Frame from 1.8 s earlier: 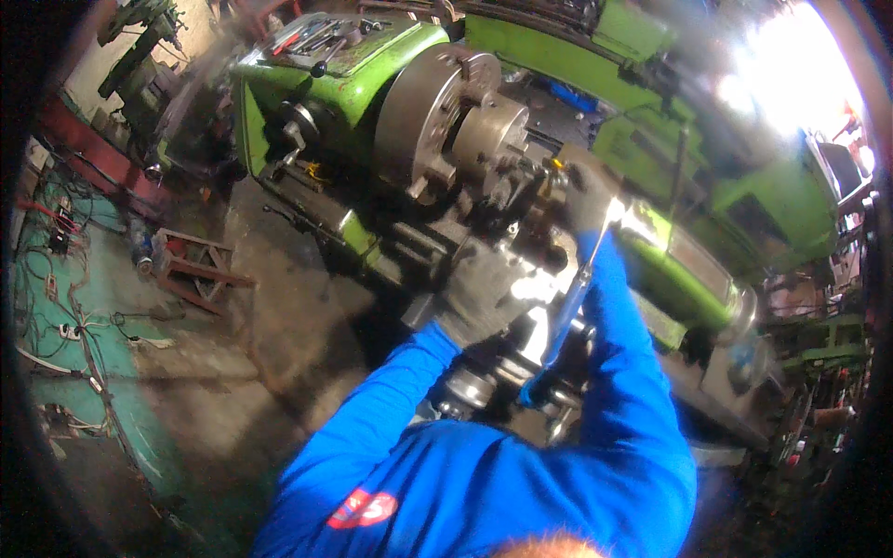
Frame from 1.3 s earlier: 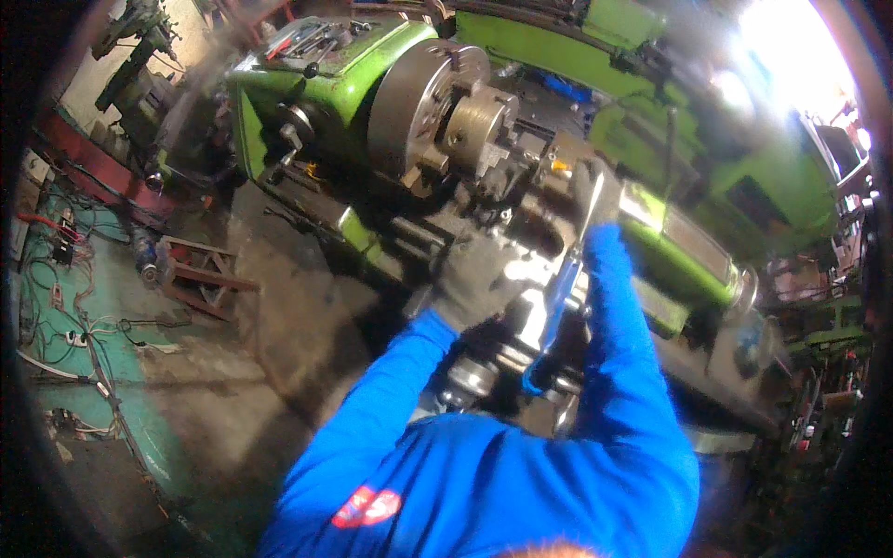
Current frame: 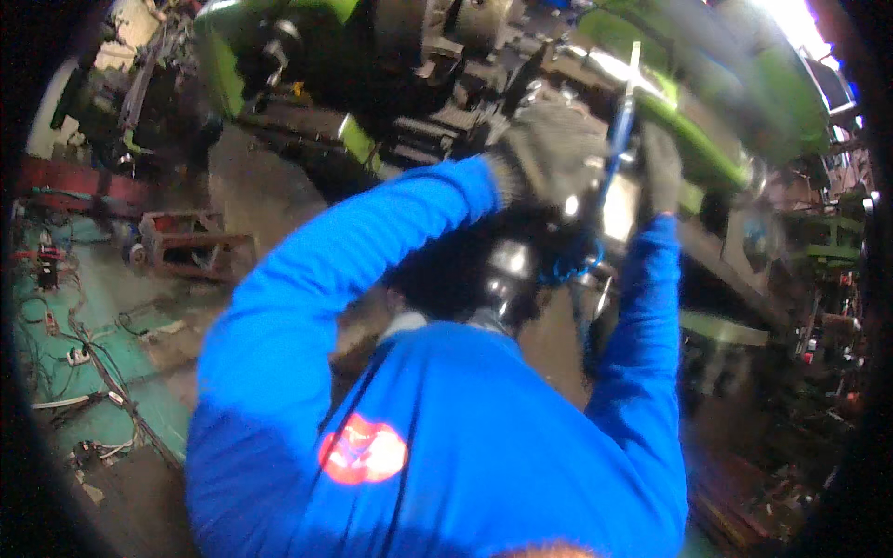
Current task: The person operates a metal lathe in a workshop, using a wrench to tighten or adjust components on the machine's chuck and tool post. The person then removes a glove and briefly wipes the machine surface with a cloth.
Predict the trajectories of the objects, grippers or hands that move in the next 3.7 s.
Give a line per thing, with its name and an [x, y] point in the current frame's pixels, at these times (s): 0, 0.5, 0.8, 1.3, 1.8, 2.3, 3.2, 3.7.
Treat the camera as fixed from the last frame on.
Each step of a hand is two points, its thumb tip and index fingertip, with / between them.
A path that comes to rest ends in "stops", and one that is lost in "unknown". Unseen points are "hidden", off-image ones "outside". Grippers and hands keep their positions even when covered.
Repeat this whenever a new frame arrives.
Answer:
left hand: [596, 170]/[607, 151] [654, 322]/[662, 308] [651, 342]/[659, 331] [644, 369]/[654, 362] [523, 246]/[523, 232] [300, 325]/[298, 324] [396, 292]/[394, 290] [387, 311]/[386, 305]
right hand: [638, 132]/[638, 125] [639, 140]/[650, 139] [640, 142]/[651, 142] [645, 151]/[656, 154] [641, 140]/[648, 148] [645, 149]/[647, 149] [616, 129]/[613, 125] [612, 131]/[607, 128]

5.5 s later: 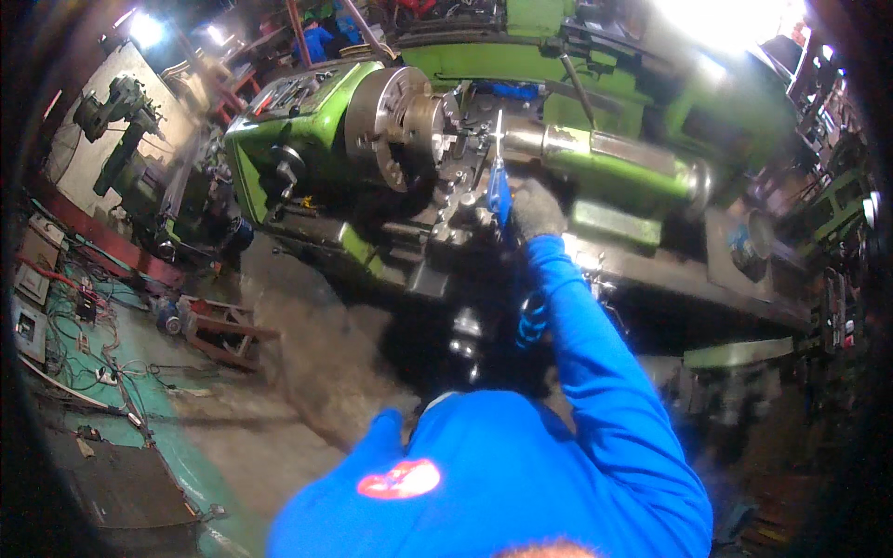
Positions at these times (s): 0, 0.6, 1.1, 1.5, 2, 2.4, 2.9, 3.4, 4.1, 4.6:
left hand: [415, 404]/[414, 401] [414, 389]/[414, 387] [419, 353]/[420, 353] [416, 365]/[417, 364] [415, 397]/[416, 393] [406, 376]/[411, 372] [391, 310]/[385, 311] [394, 348]/[396, 349] [375, 280]/[371, 279] [372, 282]/[366, 284]
right hand: [520, 190]/[517, 184] [532, 197]/[528, 194] [534, 198]/[531, 198] [530, 196]/[528, 199] [520, 199]/[520, 199] [528, 198]/[528, 196] [535, 198]/[534, 196] [521, 194]/[522, 194] [532, 206]/[528, 205] [528, 200]/[525, 202]

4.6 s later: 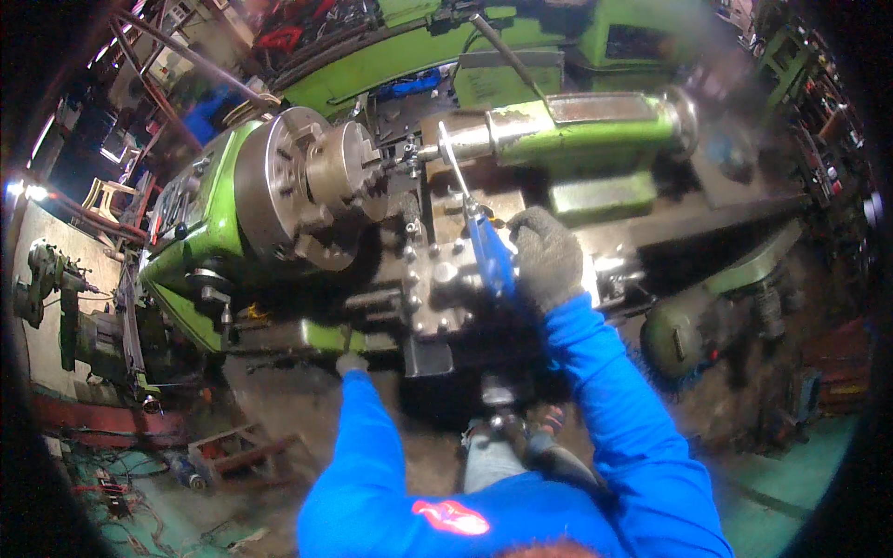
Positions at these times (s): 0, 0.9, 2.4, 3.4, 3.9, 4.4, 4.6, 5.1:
blue air blow gun with metal nozzle: [487, 248] [487, 248] [487, 248] [490, 239] [605, 197] [532, 142] [461, 166] [437, 178]
thin metal lathe control lever with black knob: [346, 340] [350, 337] [347, 345] [361, 353] stops
left hand: [363, 359]/[357, 362] [362, 355]/[358, 358] [356, 350]/[355, 354] [380, 359]/[370, 357] [383, 364]/[371, 362] [490, 272]/[470, 246] [494, 268]/[476, 266] [477, 259]/[469, 255]
right hand: [519, 229]/[514, 231] [523, 228]/[518, 230] [527, 226]/[518, 218] [491, 270]/[506, 230] [592, 208]/[592, 177] [524, 156]/[520, 136] [450, 177]/[455, 169] [429, 190]/[436, 172]

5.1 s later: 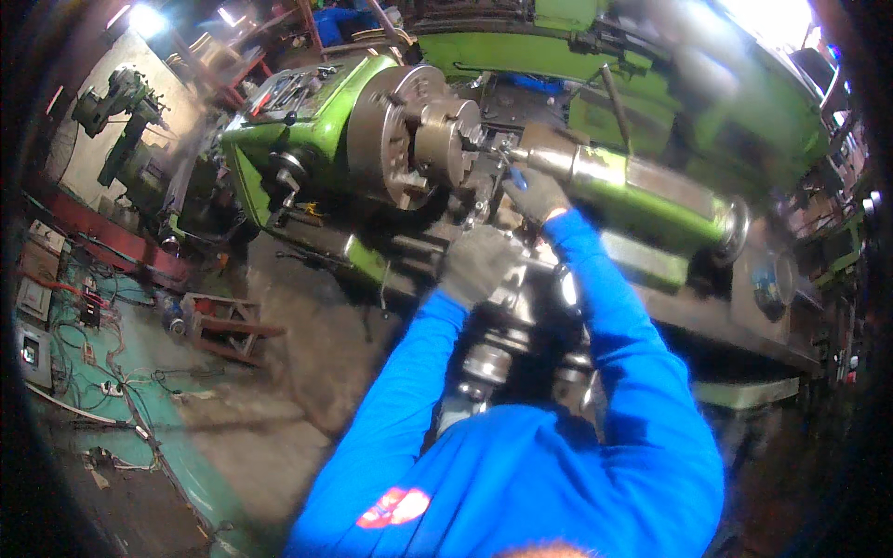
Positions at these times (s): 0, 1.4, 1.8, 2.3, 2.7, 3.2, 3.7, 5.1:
left hand: [516, 252]/[512, 247] [516, 253]/[513, 246] [515, 251]/[513, 246] [515, 253]/[513, 244] [513, 252]/[511, 246] [510, 252]/[510, 245] [513, 252]/[513, 247] [534, 246]/[520, 249]

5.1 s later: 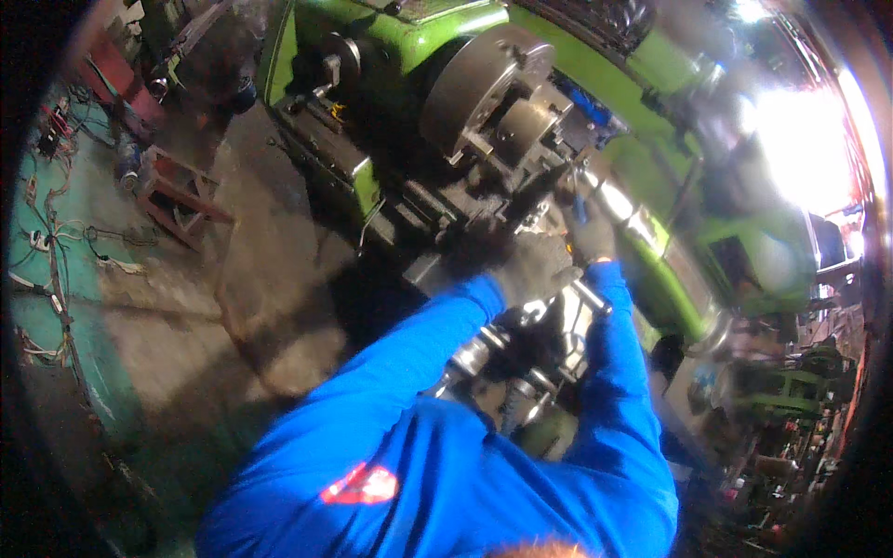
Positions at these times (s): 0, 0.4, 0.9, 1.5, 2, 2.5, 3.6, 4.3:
blue air blow gun with metal nozzle: [580, 208] [571, 197] [563, 193] [559, 190] [564, 195] stops
left hand: [578, 271]/[561, 266] [566, 269]/[556, 262] [541, 259]/[547, 250] [538, 255]/[543, 245] stops
right hand: [564, 208]/[578, 195] [563, 198]/[571, 191] [558, 198]/[558, 195] stops

